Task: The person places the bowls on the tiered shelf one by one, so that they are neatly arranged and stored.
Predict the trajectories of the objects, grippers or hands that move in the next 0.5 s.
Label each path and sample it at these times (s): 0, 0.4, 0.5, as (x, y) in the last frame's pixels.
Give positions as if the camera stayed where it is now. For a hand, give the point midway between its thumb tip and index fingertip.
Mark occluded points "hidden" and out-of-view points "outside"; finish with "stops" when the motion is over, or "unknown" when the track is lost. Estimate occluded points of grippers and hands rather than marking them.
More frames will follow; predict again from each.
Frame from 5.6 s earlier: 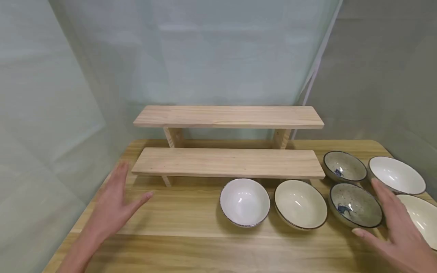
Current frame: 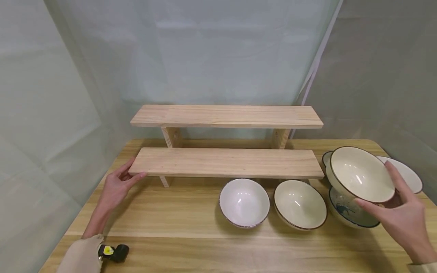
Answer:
cream bowl with brown rim and painted pattern: (360, 176) (343, 166) (338, 164)
right hand: (367, 183) (348, 173) (343, 171)

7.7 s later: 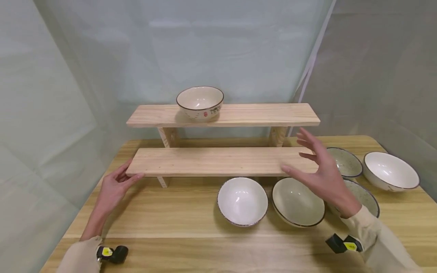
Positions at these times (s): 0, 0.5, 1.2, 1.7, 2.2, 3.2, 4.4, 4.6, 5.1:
speckled gray bowl with blue rim: (359, 199) (359, 199) (359, 199) (359, 199) (359, 199) (351, 201) (357, 183) (350, 174) (323, 151)
right hand: (284, 149) (311, 168) (343, 182) (354, 190) (356, 197) (355, 202) (361, 186) (354, 177) (327, 154)

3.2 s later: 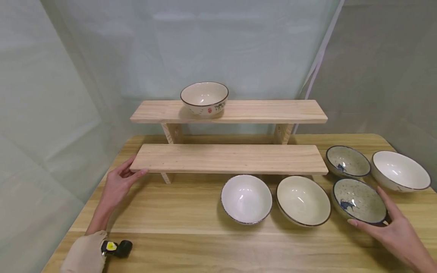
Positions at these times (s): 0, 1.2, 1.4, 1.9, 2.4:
speckled gray bowl with blue rim: (359, 202) (366, 183) (360, 174) (332, 150) (308, 134)
right hand: (362, 202) (369, 186) (362, 176) (334, 153) (310, 134)

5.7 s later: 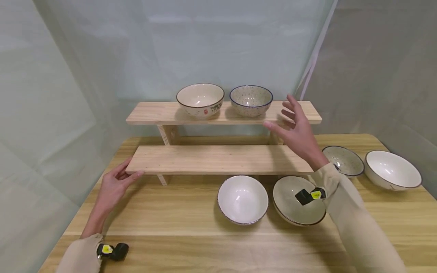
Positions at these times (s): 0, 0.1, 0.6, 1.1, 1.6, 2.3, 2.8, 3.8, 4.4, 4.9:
cream bowl with brown rim: (299, 201) (299, 201) (299, 201) (299, 201) (299, 201) (299, 201) (299, 202) (300, 202) (302, 194) (309, 172)
right hand: (270, 107) (274, 111) (283, 139) (300, 167) (309, 192) (305, 203) (302, 203) (304, 205) (307, 198) (316, 178)

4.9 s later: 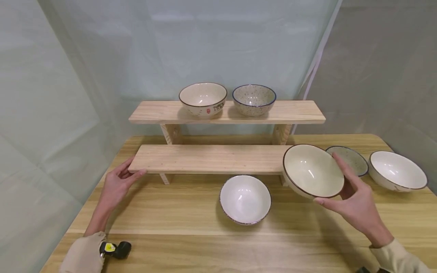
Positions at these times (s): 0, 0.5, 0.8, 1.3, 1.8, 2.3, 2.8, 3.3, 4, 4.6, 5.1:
cream bowl with brown rim: (313, 172) (312, 150) (312, 137) (313, 123) (311, 111) (310, 104) (307, 100) stops
right hand: (319, 178) (318, 155) (319, 142) (319, 126) (317, 112) (315, 103) (312, 98) (311, 96) (316, 100) (306, 149) (279, 189)

